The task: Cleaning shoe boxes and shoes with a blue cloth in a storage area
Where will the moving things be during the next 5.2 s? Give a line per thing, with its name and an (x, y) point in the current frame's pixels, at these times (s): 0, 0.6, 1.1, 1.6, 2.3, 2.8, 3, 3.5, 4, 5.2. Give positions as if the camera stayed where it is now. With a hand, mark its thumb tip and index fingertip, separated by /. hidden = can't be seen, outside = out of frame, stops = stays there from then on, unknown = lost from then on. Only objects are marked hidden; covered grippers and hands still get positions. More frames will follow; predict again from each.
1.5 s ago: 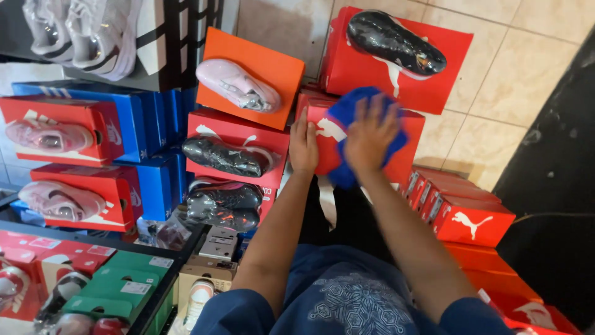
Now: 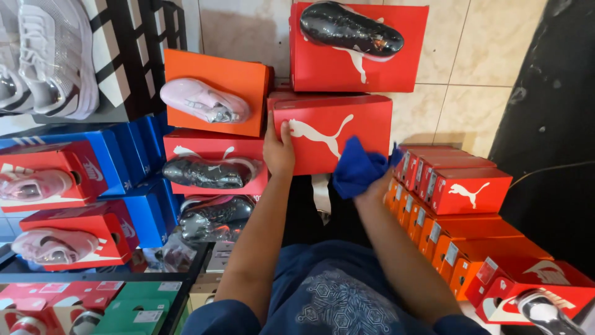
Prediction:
blue cloth: (361, 169) (367, 154) (328, 132) (362, 128) (347, 125) (365, 146) (366, 154) (372, 192) (292, 159) (292, 128)
red shoe box with white Puma logo: (330, 133) (333, 134) (331, 133) (326, 136) (328, 135) (325, 132) (327, 132) (331, 139) (329, 142) (353, 115)
left hand: (286, 121)/(270, 110) (287, 122)/(271, 110) (287, 123)/(270, 111) (285, 124)/(271, 113) (278, 121)/(271, 107) (278, 120)/(272, 108) (278, 120)/(270, 108) (284, 126)/(270, 107) (295, 164)/(282, 152) (313, 133)/(282, 128)
right hand: (389, 153)/(372, 153) (384, 140)/(395, 145) (308, 105)/(313, 101) (347, 97)/(351, 91) (335, 118)/(340, 96) (361, 129)/(389, 113) (374, 124)/(385, 118) (386, 180)/(386, 175) (358, 152)/(372, 118) (427, 68)/(415, 56)

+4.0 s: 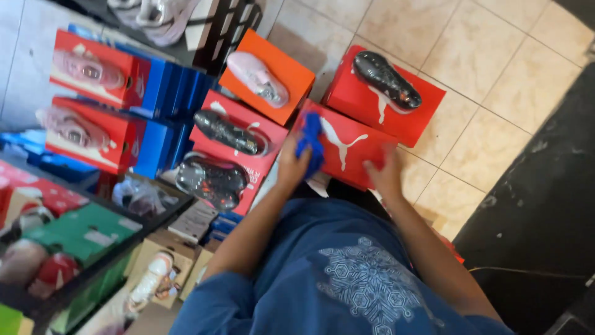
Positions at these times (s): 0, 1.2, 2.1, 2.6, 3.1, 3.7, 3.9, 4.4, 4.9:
blue cloth: (311, 144) (322, 121) (401, 115) (398, 101) (392, 96) (286, 197) (254, 192) (282, 171) (330, 220)
red shoe box with white Puma logo: (342, 146) (372, 135) (356, 121) (361, 117) (359, 119) (359, 149) (346, 155) (346, 158) (409, 226)
left hand: (311, 149)/(306, 136) (336, 131)/(315, 118) (411, 131)/(408, 130) (408, 120)/(408, 117) (405, 121)/(408, 113) (292, 184)/(285, 190) (275, 180)/(262, 185) (306, 158)/(296, 148) (358, 208)/(351, 191)
right hand: (359, 165)/(379, 146) (429, 129)/(424, 118) (424, 133)/(405, 127) (425, 129)/(408, 121) (424, 132)/(408, 125) (432, 170)/(403, 161) (380, 171)/(398, 161) (367, 171)/(381, 166) (426, 232)/(425, 229)

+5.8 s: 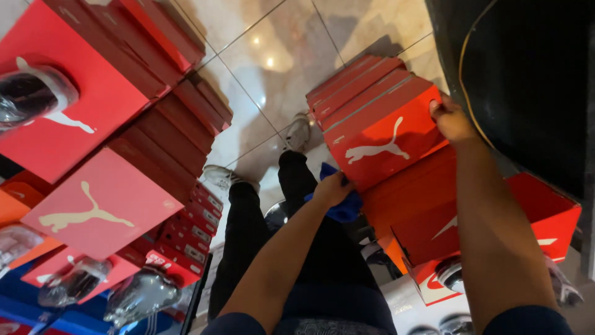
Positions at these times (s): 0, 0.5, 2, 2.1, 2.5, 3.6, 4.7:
blue cloth: (340, 197) (343, 197) (53, 219) (58, 209) (49, 261) outside outside
red shoe box with white Puma logo: (386, 140) (390, 134) (118, 300) (118, 300) hidden hidden hidden
plastic-wrapped black sneaker with orange stripe: (74, 282) (74, 282) (74, 282) (74, 282) (74, 282) outside outside
left hand: (356, 181)/(347, 177) (359, 184)/(351, 180) (88, 244)/(50, 245) (94, 237)/(60, 236) (39, 298)/(37, 316) outside outside
right hand: (430, 101)/(432, 92) (434, 103)/(435, 93) (92, 242)/(54, 230) (99, 236)/(61, 223) (51, 264)/(24, 244) outside outside

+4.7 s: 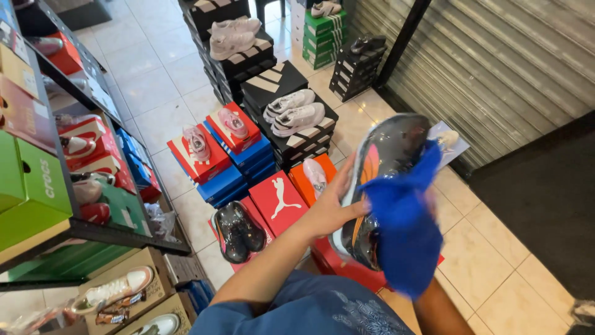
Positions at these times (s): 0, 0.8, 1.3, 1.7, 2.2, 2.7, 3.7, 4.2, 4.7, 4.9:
blue cloth: (407, 223) (370, 172) (384, 176) (384, 194) (398, 173) (431, 266) (461, 135) (424, 240) (466, 236) (466, 242)
plastic-wrapped black sneaker with orange stripe: (381, 177) (361, 223) (370, 174) (355, 137) (376, 154) (353, 158) (375, 207) (348, 155) (423, 174) (418, 184)
left hand: (370, 207)/(353, 150) (387, 190)/(365, 147) (339, 185)/(327, 160) (363, 171)/(346, 143) (349, 167)/(334, 141) (337, 174)/(336, 148) (349, 205)/(368, 188) (335, 174)/(326, 148) (421, 225)/(409, 160) (400, 197)/(389, 158)
right hand: (373, 237)/(369, 218) (376, 195)/(395, 146) (413, 177)/(425, 152) (368, 222)/(387, 186) (383, 212)/(409, 170) (371, 253)/(398, 217) (409, 171)/(441, 139) (374, 223)/(405, 184) (386, 217)/(414, 181) (390, 215)/(417, 181)

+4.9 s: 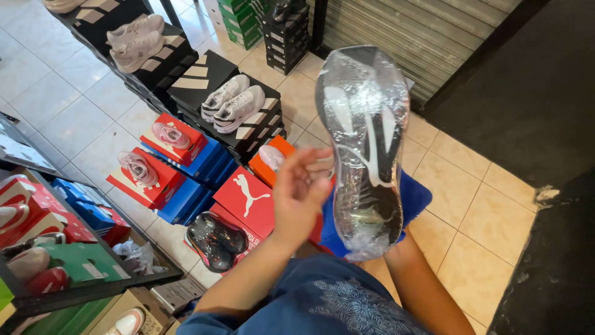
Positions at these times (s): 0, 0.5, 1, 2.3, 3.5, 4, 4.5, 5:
blue cloth: (407, 200) (412, 182) (326, 161) (289, 190) (300, 192) (331, 182) (293, 213) (356, 216)
plastic-wrapped black sneaker with orange stripe: (363, 149) (316, 169) (319, 199) (304, 242) (302, 203) (293, 199) (286, 198) (270, 167)
left hand: (330, 179)/(311, 140) (275, 156)/(306, 150) (281, 162)/(303, 151) (311, 200)/(307, 177) (288, 185)/(271, 157) (304, 204)/(263, 169) (298, 209)/(284, 189) (257, 181)/(238, 152)
right hand: (334, 195)/(347, 154) (344, 193)/(358, 147) (327, 204)/(335, 154) (298, 245)/(283, 206) (307, 253)/(298, 189) (309, 237)/(303, 178) (304, 248)/(297, 191) (353, 238)/(349, 191)

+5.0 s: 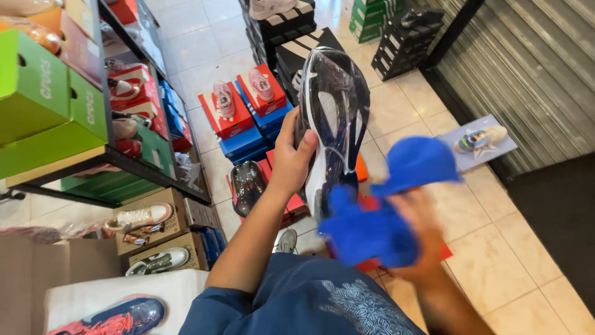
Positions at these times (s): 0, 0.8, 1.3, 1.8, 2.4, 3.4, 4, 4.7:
blue cloth: (386, 209) (484, 222) outside outside outside outside outside outside
plastic-wrapped black sneaker with orange stripe: (333, 130) (421, 209) (414, 290) outside outside outside outside outside
left hand: (317, 134)/(313, 105) (412, 220)/(434, 182) (408, 289)/(447, 279) outside outside outside outside outside
right hand: (372, 228)/(393, 184) (429, 212)/(446, 211) outside outside outside outside outside outside

